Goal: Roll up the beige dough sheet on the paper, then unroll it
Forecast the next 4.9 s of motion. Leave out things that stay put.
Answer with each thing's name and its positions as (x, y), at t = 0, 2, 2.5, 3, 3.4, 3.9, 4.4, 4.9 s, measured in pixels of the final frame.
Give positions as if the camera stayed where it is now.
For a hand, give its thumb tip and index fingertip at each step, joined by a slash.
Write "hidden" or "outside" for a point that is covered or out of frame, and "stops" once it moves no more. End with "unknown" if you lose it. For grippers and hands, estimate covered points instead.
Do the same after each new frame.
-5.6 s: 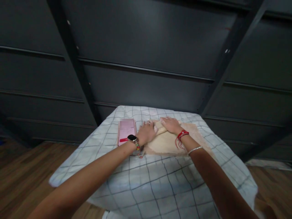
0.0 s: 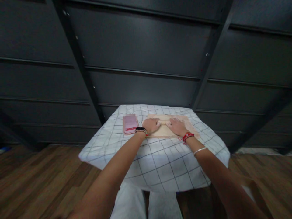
light wooden rolling pin: (164, 122) (159, 117) (161, 122) (160, 124) (160, 121) (162, 118) (161, 120) (172, 123)
left hand: (161, 123)/(158, 123) (155, 109)/(156, 112) (155, 112)/(161, 115) (149, 109)/(158, 111) (156, 110)/(161, 112) (159, 110)/(160, 113) (157, 108)/(161, 109) (157, 106)/(163, 105)

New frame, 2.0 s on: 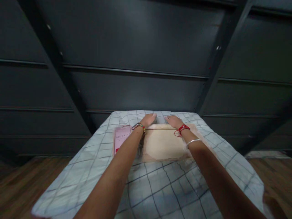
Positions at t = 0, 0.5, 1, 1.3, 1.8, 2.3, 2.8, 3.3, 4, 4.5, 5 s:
light wooden rolling pin: (161, 127) (164, 136) (164, 139) (163, 135) (165, 129) (164, 131) (181, 139) (181, 139) (164, 135) (162, 129) (164, 136)
left hand: (155, 116)/(156, 119) (157, 124)/(164, 126) (148, 120)/(161, 122) (157, 120)/(163, 121) (160, 118)/(162, 121) (159, 116)/(163, 117) (158, 114)/(166, 112) (158, 115)/(167, 112) (158, 129)/(158, 127) (155, 122)/(156, 124) unknown

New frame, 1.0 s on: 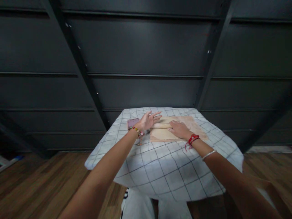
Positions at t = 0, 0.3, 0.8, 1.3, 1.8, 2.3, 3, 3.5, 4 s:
light wooden rolling pin: (165, 126) (165, 123) (166, 119) (166, 121) (178, 124) (178, 124) (165, 125) (164, 121) (166, 125)
left hand: (153, 112)/(162, 113) (159, 112)/(165, 114) (163, 112)/(164, 114) (161, 110)/(164, 111) (160, 107)/(166, 106) (160, 107)/(167, 106) (161, 120)/(161, 119) (159, 115)/(159, 118) unknown

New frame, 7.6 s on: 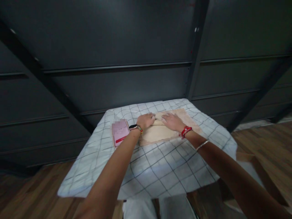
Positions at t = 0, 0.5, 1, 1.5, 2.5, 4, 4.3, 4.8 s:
light wooden rolling pin: (159, 122) (158, 123) (159, 118) (159, 115) (161, 119) (161, 117) (160, 119) (159, 119)
left hand: (154, 117)/(155, 118) (153, 117)/(153, 115) (155, 108)/(156, 108) unknown
right hand: (162, 119)/(162, 119) (159, 126)/(162, 120) (159, 120)/(160, 116) (160, 119)/(159, 115) (162, 123)/(161, 116) (163, 118)/(159, 115) (163, 122)/(159, 116) (165, 123)/(161, 117)

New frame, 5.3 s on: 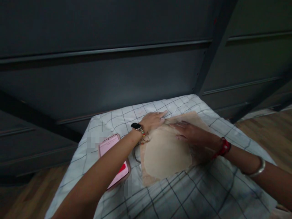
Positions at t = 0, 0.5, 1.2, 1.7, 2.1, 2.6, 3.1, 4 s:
light wooden rolling pin: (171, 123) (172, 124) (171, 122) (173, 126) (174, 123) (175, 119) (171, 126) (172, 126)
left hand: (163, 119)/(167, 112) (166, 114)/(170, 107) (167, 111)/(171, 106) (165, 118)/(169, 112) (166, 114)/(170, 108) (169, 111)/(171, 105) (164, 117)/(168, 110) (171, 112)/(173, 106)
right hand: (176, 137)/(167, 128) (178, 134)/(168, 126) (179, 130)/(169, 120) (179, 132)/(169, 125) (179, 130)/(171, 122) (181, 125)/(172, 119) (180, 132)/(170, 126) (180, 136)/(169, 125)

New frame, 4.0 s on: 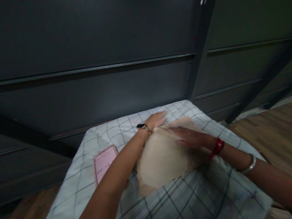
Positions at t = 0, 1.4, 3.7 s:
right hand: (175, 143)/(164, 132) (174, 136)/(168, 126) (173, 138)/(168, 130)

